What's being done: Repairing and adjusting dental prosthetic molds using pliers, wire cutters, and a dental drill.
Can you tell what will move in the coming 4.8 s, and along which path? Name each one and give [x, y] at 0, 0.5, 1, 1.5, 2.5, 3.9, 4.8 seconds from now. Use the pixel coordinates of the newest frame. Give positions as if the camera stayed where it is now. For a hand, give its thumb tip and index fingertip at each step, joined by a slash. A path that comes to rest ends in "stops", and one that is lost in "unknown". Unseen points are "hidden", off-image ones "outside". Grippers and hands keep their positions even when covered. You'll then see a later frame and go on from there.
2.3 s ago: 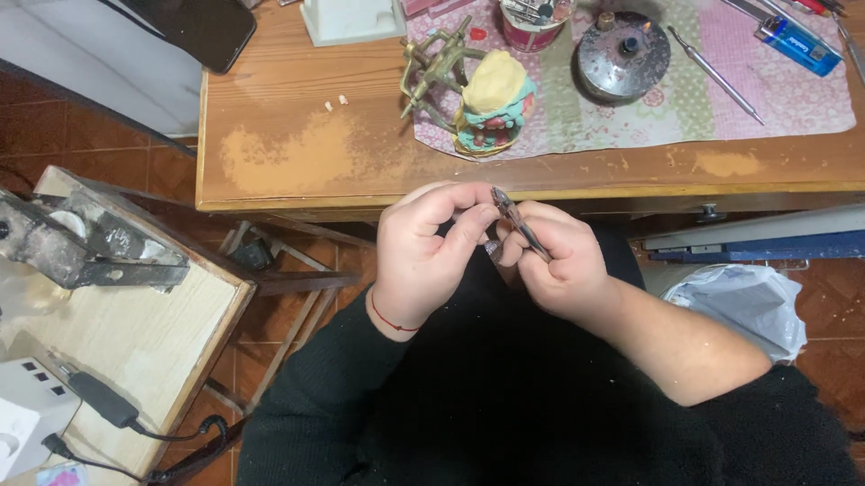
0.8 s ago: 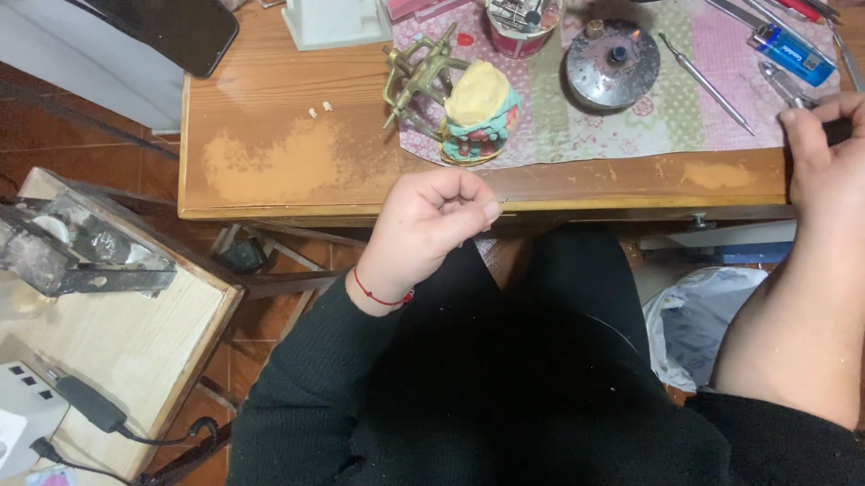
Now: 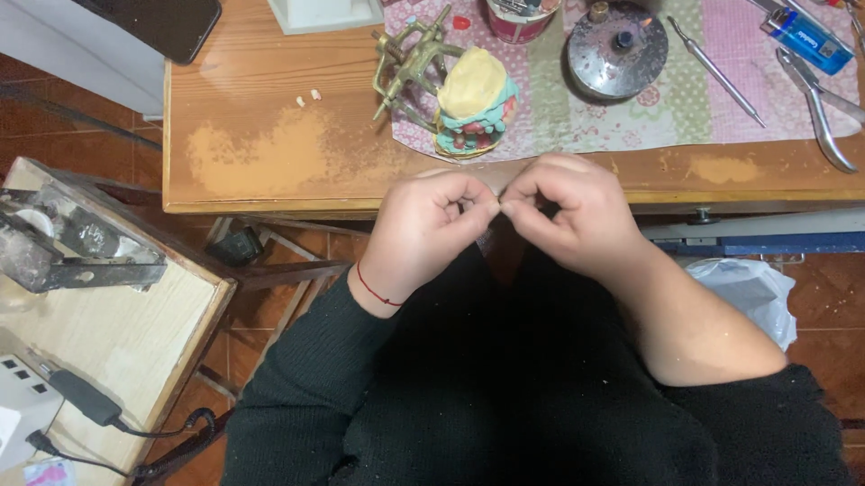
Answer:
brass articulator with dental molds: [456, 94] [456, 94] [457, 97] [417, 80] [407, 61] [430, 52] [413, 58]
small plastic bottle of pink liquid: hidden hidden hidden outside [528, 171] outside hidden
small wire clasp: [499, 203] [505, 159] [568, 141] hidden hidden hidden [577, 122]
left hand: [490, 206]/[487, 206] [451, 171]/[435, 158] [422, 83]/[449, 38] [400, 42]/[405, 6] [368, 37]/outside [396, 6]/outside [399, 42]/outside
right hand: [510, 205]/[518, 201] [517, 155]/[528, 158] [579, 140]/[584, 137] [822, 155]/[848, 164] [519, 209]/[543, 144] outside [585, 126]/[590, 120]

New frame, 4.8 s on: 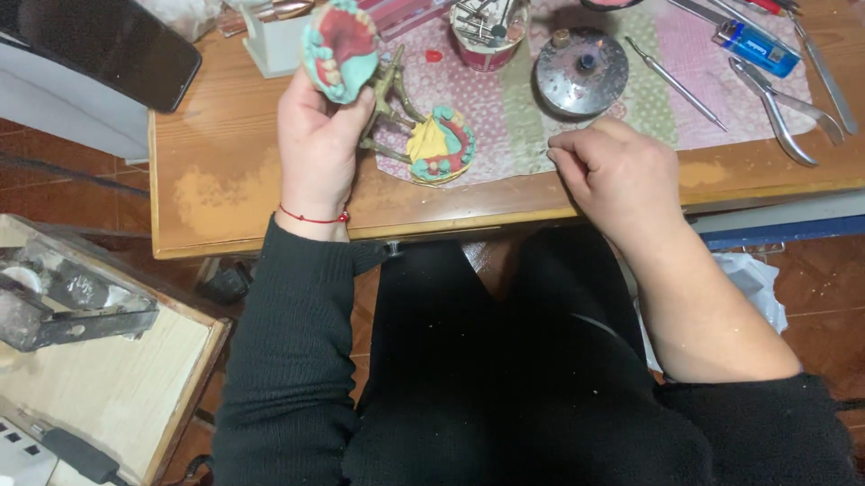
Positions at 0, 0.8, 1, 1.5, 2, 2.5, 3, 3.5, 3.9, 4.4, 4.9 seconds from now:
brass articulator with dental molds: [385, 108] [397, 109] [396, 126] stops
small wire clasp: [546, 151] [550, 152] [542, 161] [522, 192] [498, 228] [485, 223] [488, 175] [474, 172] stops
left hand: [371, 92]/[360, 43] [380, 105]/[334, 32] [359, 143]/[291, 71] [439, 221]/[440, 200] [484, 223]/[490, 229] [476, 226]/[478, 224] [443, 204]/[439, 183] [458, 186]/[447, 156] [458, 186]/[451, 159] stops
right hand: [554, 154]/[558, 148] [557, 158]/[564, 142] [552, 156]/[563, 149] [539, 164]/[556, 167] [489, 231]/[514, 231] [498, 225]/[497, 219] [497, 179]/[502, 182] [480, 174]/[491, 176] [484, 175]/[494, 180] [486, 173]/[491, 180] [478, 170]/[495, 180]

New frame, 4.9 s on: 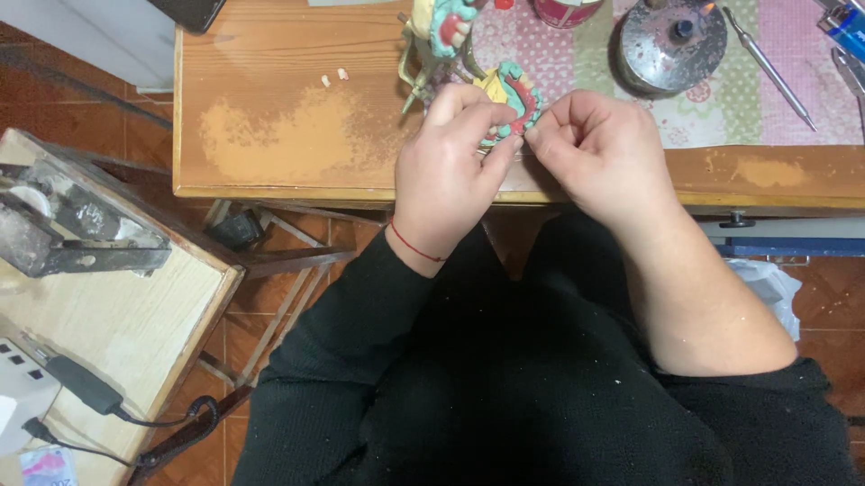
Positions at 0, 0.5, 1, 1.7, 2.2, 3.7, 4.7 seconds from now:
brass articulator with dental molds: [465, 68] [477, 66] [489, 61] [509, 64] [501, 69] [507, 64] [514, 72]
left hand: [513, 141]/[506, 118] [518, 135]/[512, 117] [524, 137]/[512, 117] [526, 137]/[517, 108] [522, 135]/[522, 98] [521, 144]/[515, 92] [467, 44]/outside
right hand: [532, 131]/[547, 144] [535, 134]/[550, 143] [543, 137]/[542, 90] [541, 134]/[544, 90] [537, 132]/[540, 91] [537, 131]/[537, 88] [527, 156]/[546, 44]

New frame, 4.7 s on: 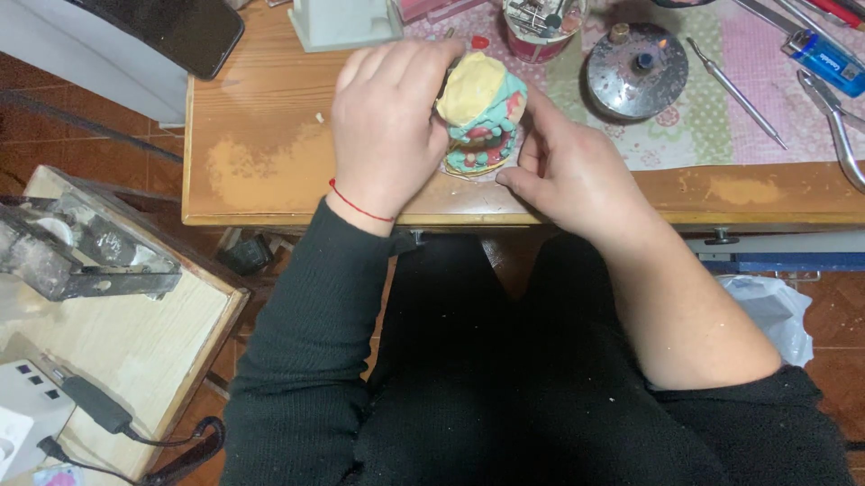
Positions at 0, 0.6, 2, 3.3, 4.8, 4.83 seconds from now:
brass articulator with dental molds: [476, 111] [261, 94] [470, 117] [493, 152] [436, 79] [436, 79]
left hand: [438, 86]/[454, 43] [204, 64]/[166, 65] [479, 81]/[467, 8] [474, 105]/[501, 68] [446, 48]/outside [446, 48]/outside
right hand: [504, 182]/[514, 81] [440, 224]/[484, 114] [490, 209]/[514, 68] [514, 219]/[515, 100] [494, 160]/[529, 51] [495, 158]/[529, 52]

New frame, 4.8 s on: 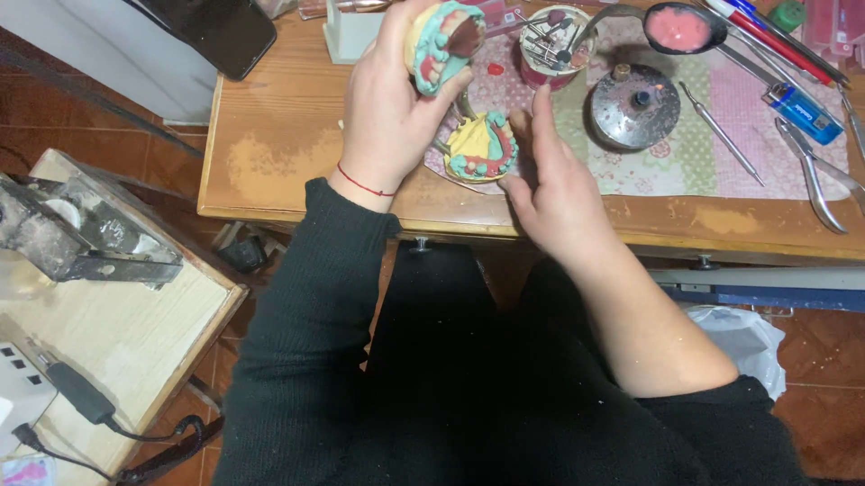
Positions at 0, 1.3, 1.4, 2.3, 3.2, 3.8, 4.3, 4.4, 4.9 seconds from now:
brass articulator with dental molds: [462, 101] [461, 105] [462, 104] [484, 126] [471, 120] stops
small artificial tooth: hidden hidden hidden hidden hidden [474, 233] [517, 262] stops
left hand: [475, 75]/[440, 4] [468, 90]/[433, 19] [471, 92]/[433, 19] [437, 122]/[477, 57] [359, 122]/[358, 113] [462, 224]/[460, 210] [509, 262]/[508, 247] [511, 262]/[507, 251] [505, 263]/[502, 253]
right hand: [506, 180]/[550, 87] [507, 182]/[541, 92] [508, 183]/[542, 93] [500, 191]/[563, 86] [560, 188]/[583, 160] [520, 227]/[501, 221] [518, 252]/[503, 246] [517, 252]/[506, 247] [518, 255]/[506, 253]

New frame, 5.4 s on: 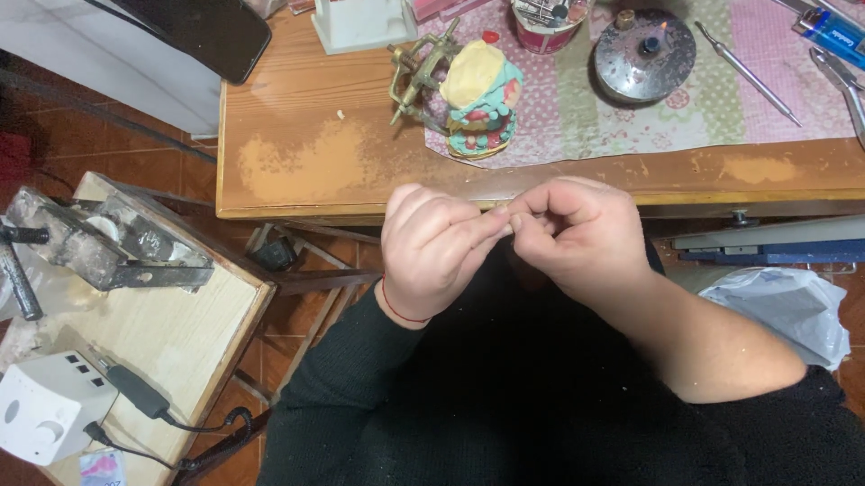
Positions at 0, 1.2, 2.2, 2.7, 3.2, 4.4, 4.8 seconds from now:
small artificial tooth: [510, 227] [521, 234] [414, 241] [361, 277] hidden hidden hidden
dental drill handpiece: [135, 390] [135, 390] [135, 390] [135, 390] [135, 390] [231, 366] [272, 319]
left hand: [507, 224]/[501, 218] [507, 233]/[514, 221] [420, 246]/[414, 236] [358, 284]/[355, 277] [254, 369]/[251, 368] [247, 426]/[243, 415] [125, 364]/[127, 363]
right hand: [515, 218]/[515, 217] [527, 223]/[519, 227] outside outside [390, 295]/[382, 278] [225, 365]/[219, 370] [265, 333]/[245, 295]

